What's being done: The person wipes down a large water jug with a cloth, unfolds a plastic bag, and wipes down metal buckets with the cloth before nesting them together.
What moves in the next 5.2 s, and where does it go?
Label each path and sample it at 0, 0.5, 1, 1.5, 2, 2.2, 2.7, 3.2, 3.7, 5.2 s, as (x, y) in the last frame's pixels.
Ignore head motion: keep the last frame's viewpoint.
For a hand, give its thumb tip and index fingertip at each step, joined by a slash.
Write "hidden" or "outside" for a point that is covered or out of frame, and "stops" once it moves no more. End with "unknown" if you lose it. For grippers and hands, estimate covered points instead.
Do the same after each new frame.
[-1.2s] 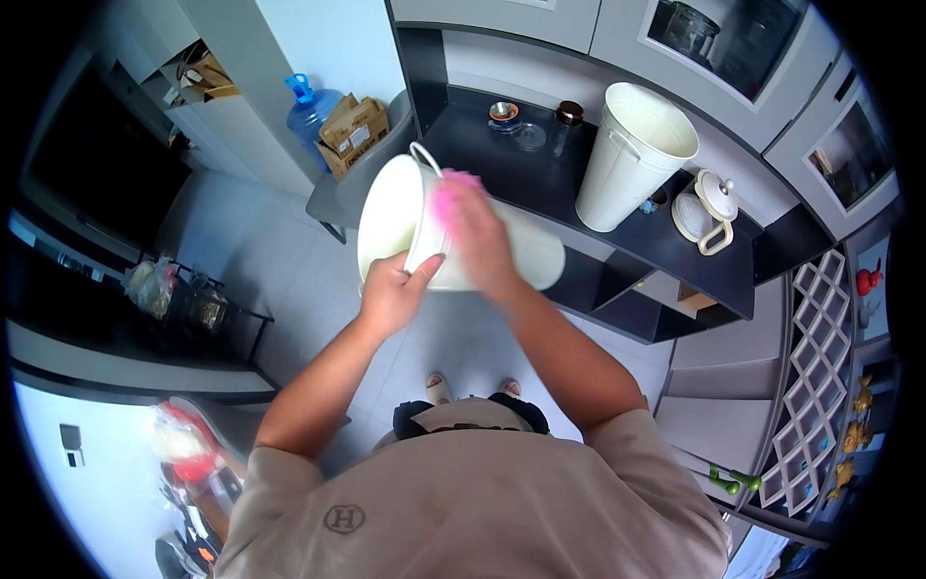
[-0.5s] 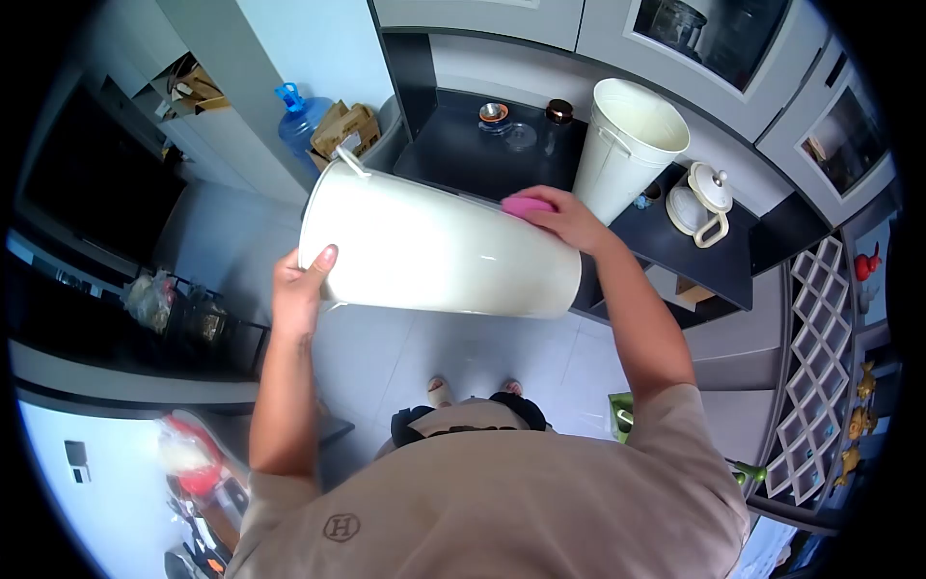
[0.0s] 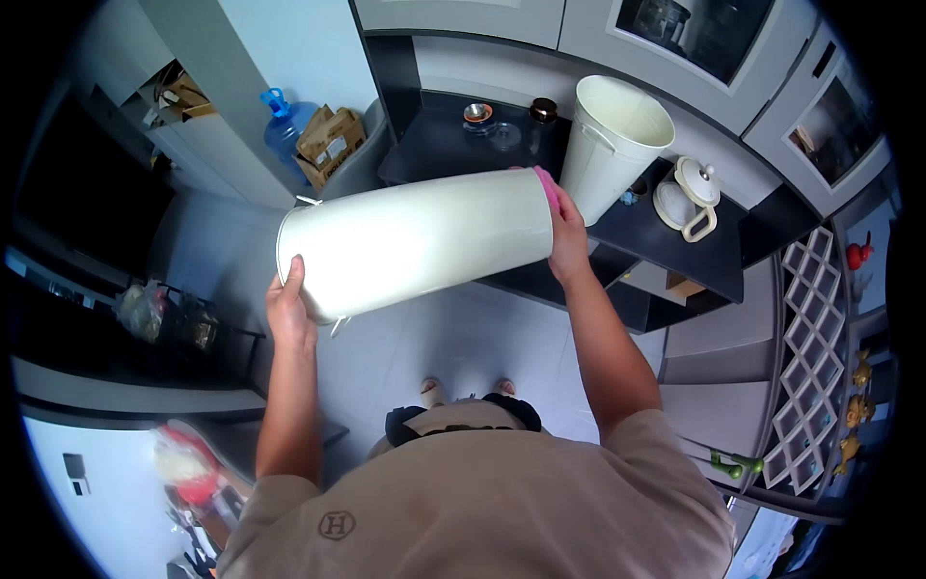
cream metal bucket with handles: (412, 242) (343, 235) (344, 196) (376, 129) (443, 115) (533, 60) (707, 8) (738, 53) (672, 78) (658, 289)
cream metal bucket with handles: (611, 148) (611, 148) (611, 148) (611, 148) (611, 148) (611, 148) (611, 148) (611, 148) (611, 148) (593, 322)
pink cloth: (548, 191) (492, 207) (520, 204) (514, 191) (508, 179) stops
left hand: (295, 257)/(305, 252) (259, 260)/(266, 254) (288, 206)/(295, 207) (385, 158)/(379, 154) (446, 161)/(446, 142) (513, 149)/(508, 115) (743, 100)/(743, 54) (748, 116)/(739, 86) (601, 142)/(578, 145) (600, 311)/(613, 294)
right hand: (542, 196)/(540, 176) (476, 194)/(469, 181) (507, 184)/(504, 178) (439, 133)/(440, 88) (499, 169)/(502, 142) (585, 161)/(602, 129) (782, 139)/(803, 111) (776, 138)/(789, 121) (702, 128)/(707, 111) (714, 342)/(684, 321)

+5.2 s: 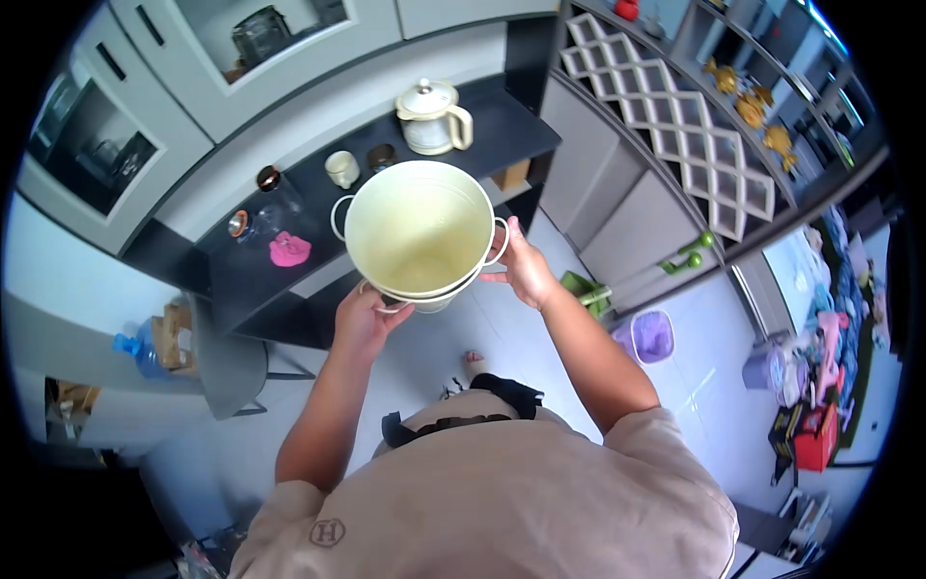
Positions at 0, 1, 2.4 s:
cream metal bucket with handles: (420, 232) (591, 207) (564, 211)
left hand: (383, 300)/(391, 273) (568, 219)/(569, 218) (538, 228)/(531, 227)
right hand: (512, 216)/(481, 224) (603, 229)/(602, 228) (573, 225)/(585, 232)

